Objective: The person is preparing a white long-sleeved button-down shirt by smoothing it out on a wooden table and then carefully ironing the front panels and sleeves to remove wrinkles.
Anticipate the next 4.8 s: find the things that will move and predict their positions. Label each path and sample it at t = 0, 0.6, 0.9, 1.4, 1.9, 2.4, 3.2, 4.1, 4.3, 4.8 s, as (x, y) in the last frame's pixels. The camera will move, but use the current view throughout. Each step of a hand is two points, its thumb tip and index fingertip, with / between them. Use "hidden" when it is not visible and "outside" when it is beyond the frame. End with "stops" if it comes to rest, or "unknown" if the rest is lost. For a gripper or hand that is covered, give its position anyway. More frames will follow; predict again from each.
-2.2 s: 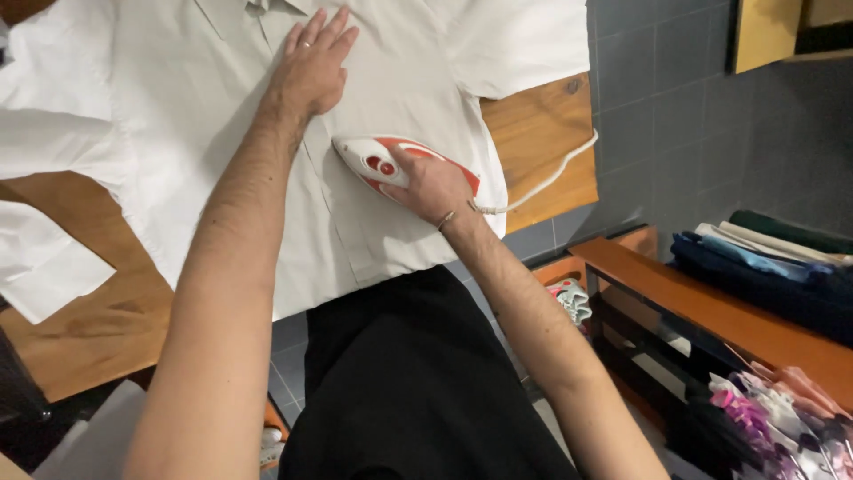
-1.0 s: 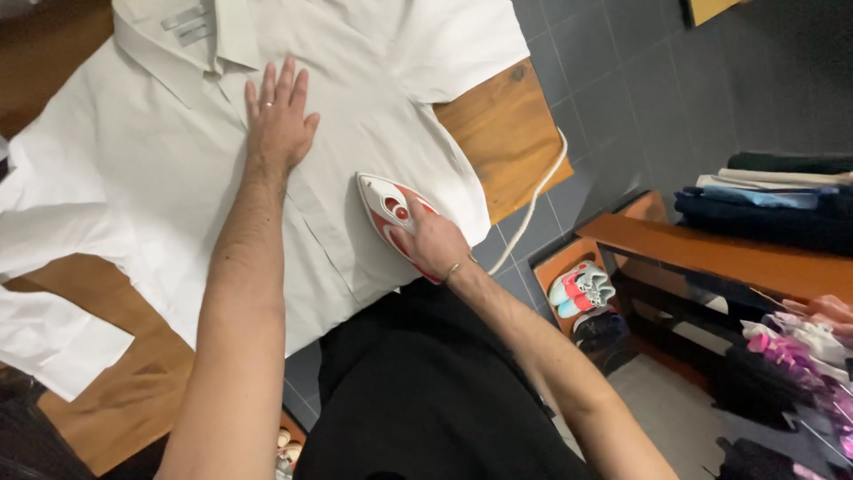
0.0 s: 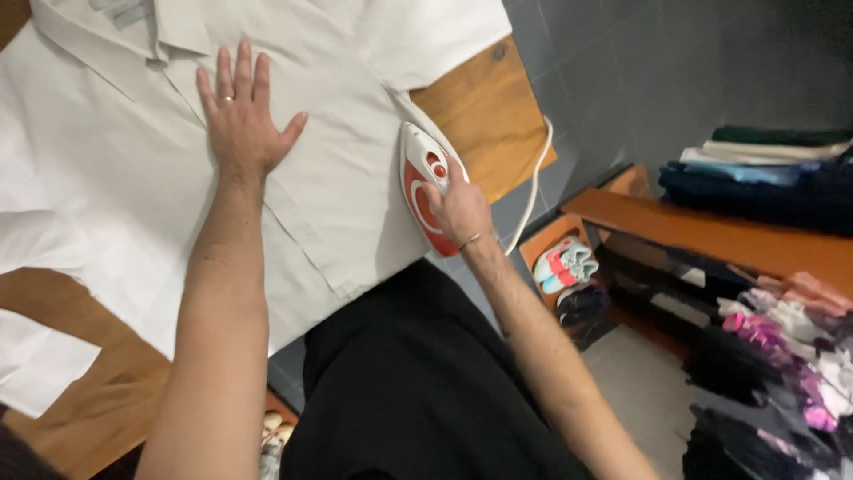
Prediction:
red and white steam iron: (435, 187) (435, 196) (427, 210) (429, 226) (423, 216) (409, 199) (400, 170) (398, 190) (407, 195) (424, 183)
right hand: (424, 183)/(448, 160) (429, 192)/(452, 172) (420, 211)/(433, 179) (421, 231)/(433, 192) (416, 218)/(430, 182) (399, 204)/(412, 166) (387, 173)/(407, 140) (392, 194)/(406, 157) (395, 199)/(413, 165) (414, 171)/(440, 164)

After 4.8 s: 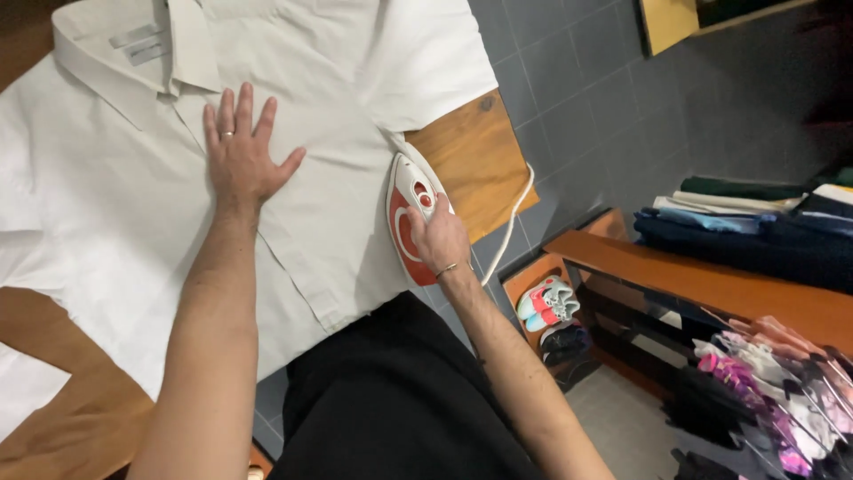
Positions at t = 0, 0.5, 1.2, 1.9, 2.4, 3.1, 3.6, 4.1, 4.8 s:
red and white steam iron: (418, 219) (411, 211) (468, 286) (361, 199) (377, 238) (424, 280) (502, 292) (473, 336) (417, 401)
white long-sleeved button-down shirt: (244, 203) (244, 203) (244, 203) (244, 203) (244, 203) (244, 203) (242, 210) (239, 211) (242, 227)
left hand: (302, 150)/(272, 98) (305, 152)/(274, 97) (291, 142)/(259, 98) (266, 188)/(244, 152) (262, 188)/(243, 152) (263, 194)/(241, 159) (341, 289)/(343, 259) (361, 280)/(351, 246) (166, 381)/(131, 375)
right hand: (410, 207)/(434, 202) (402, 203)/(426, 189) (452, 301)/(447, 262) (341, 213)/(336, 169) (363, 260)/(358, 220) (421, 308)/(409, 267) (508, 284)/(526, 270) (472, 322)/(482, 331) (418, 412)/(417, 367)

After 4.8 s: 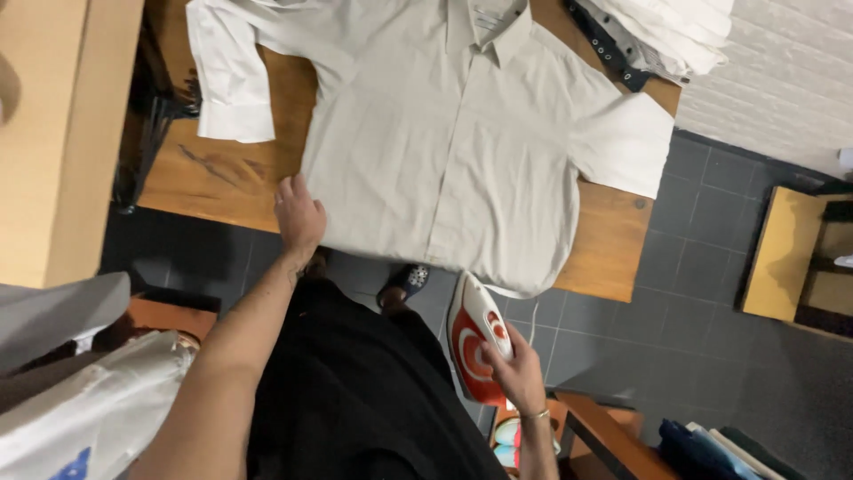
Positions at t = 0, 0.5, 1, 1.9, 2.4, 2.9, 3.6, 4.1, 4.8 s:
red and white steam iron: (480, 341) (379, 218) (392, 199) (604, 404) (589, 239) (391, 188) (377, 163) (360, 166) (354, 193)
left hand: (311, 201)/(302, 177) (306, 195)/(304, 188) (301, 194)/(298, 191) (288, 170)/(282, 177) (406, 432)/(384, 429) (471, 343)/(484, 361) (362, 100)/(386, 89) stops
right hand: (482, 344)/(494, 321) (379, 212)/(391, 218) (381, 190)/(403, 199) (606, 411)/(605, 381) (593, 248)/(603, 215) (377, 177)/(404, 163) (366, 162)/(392, 139) (345, 177)/(369, 151) (329, 196)/(349, 169)

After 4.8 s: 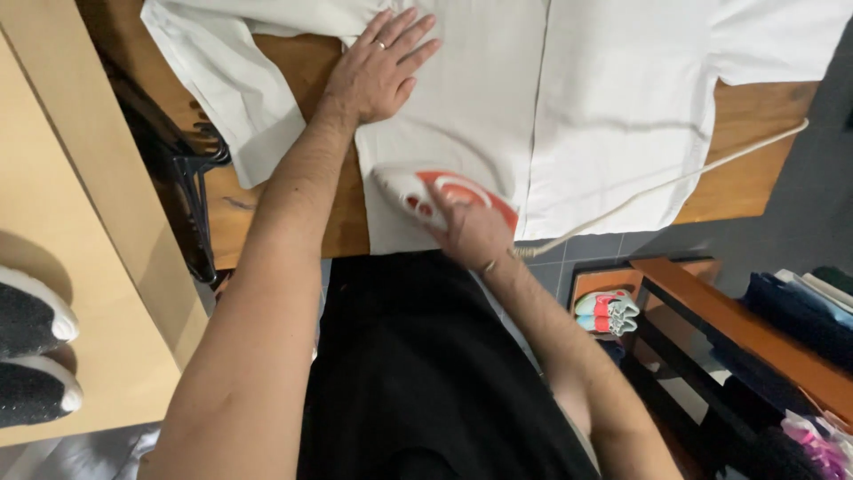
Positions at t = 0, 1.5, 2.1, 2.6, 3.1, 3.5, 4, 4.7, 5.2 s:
red and white steam iron: (443, 207) (442, 196) (432, 219) (438, 240) (491, 189) (504, 169) (506, 168) (500, 187) (496, 198)
left hand: (417, 81)/(441, 39) (413, 62)/(434, 25) (416, 67)/(433, 26) (415, 66)/(436, 26) (415, 68)/(435, 27) (412, 69)/(433, 27) (414, 65)/(434, 26) (426, 84)/(429, 24) (422, 83)/(433, 23)
right hand: (417, 223)/(425, 174) (426, 222)/(426, 176) (417, 244)/(416, 199) (422, 262)/(411, 224) (484, 188)/(507, 160) (500, 161)/(524, 145) (502, 162)/(527, 142) (495, 189)/(515, 159) (486, 201)/(513, 164)

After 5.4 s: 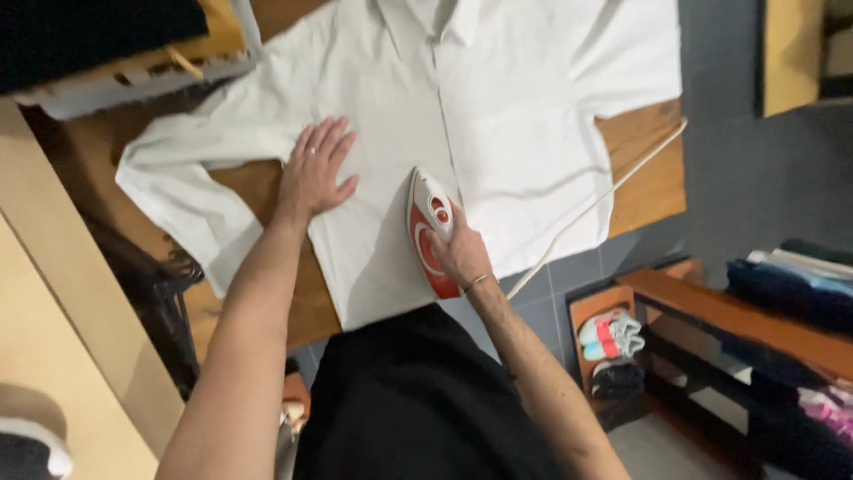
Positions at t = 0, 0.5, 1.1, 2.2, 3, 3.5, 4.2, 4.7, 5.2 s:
red and white steam iron: (437, 232) (414, 170) (418, 132) (403, 134) (378, 80) (366, 86) (380, 77) (370, 134) (401, 234)
left hand: (358, 179)/(354, 135) (358, 178)/(355, 128) (357, 173)/(349, 124) (355, 171)/(349, 122) (310, 100)/(290, 62) (295, 102)/(279, 70) (289, 103)/(274, 67) (286, 98)/(272, 63) (283, 96)/(274, 61)
right hand: (423, 232)/(446, 207) (400, 164)/(420, 139) (405, 122)/(429, 110) (388, 130)/(409, 115) (364, 72)/(386, 55) (351, 80)/(357, 50) (375, 48)/(397, 64) (358, 137)/(358, 92) (391, 263)/(373, 225)

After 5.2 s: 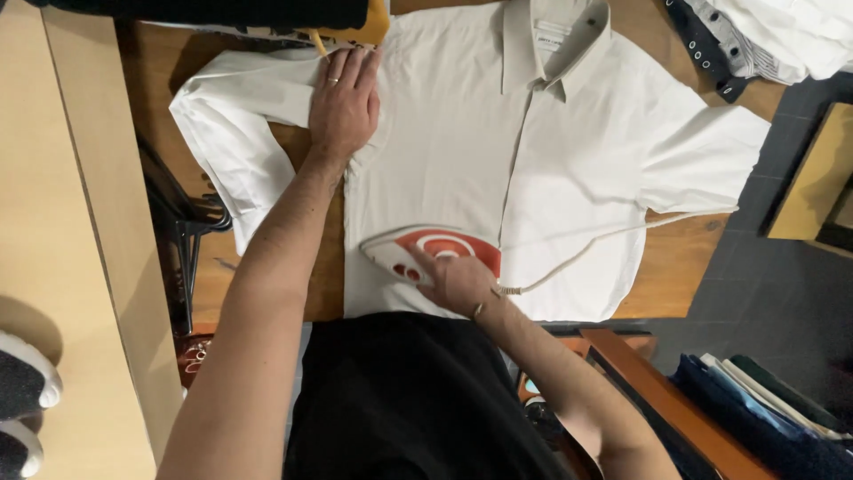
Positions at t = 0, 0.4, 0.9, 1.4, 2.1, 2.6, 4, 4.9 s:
red and white steam iron: (432, 259) (433, 259) (432, 221) (418, 286) (438, 308) (421, 252) (461, 259) (468, 258)
left hand: (372, 85)/(378, 48) (386, 90)/(379, 50) (360, 163)/(375, 147) (340, 160)/(375, 140) (359, 230)/(363, 197) (357, 306)/(331, 284) (393, 289)/(371, 258) (387, 291)/(365, 261)
right hand: (412, 283)/(407, 239) (417, 276)/(420, 227) (413, 240)/(422, 197) (401, 308)/(403, 268) (423, 316)/(438, 272) (398, 256)/(410, 216) (448, 253)/(471, 234) (463, 249)/(486, 228)

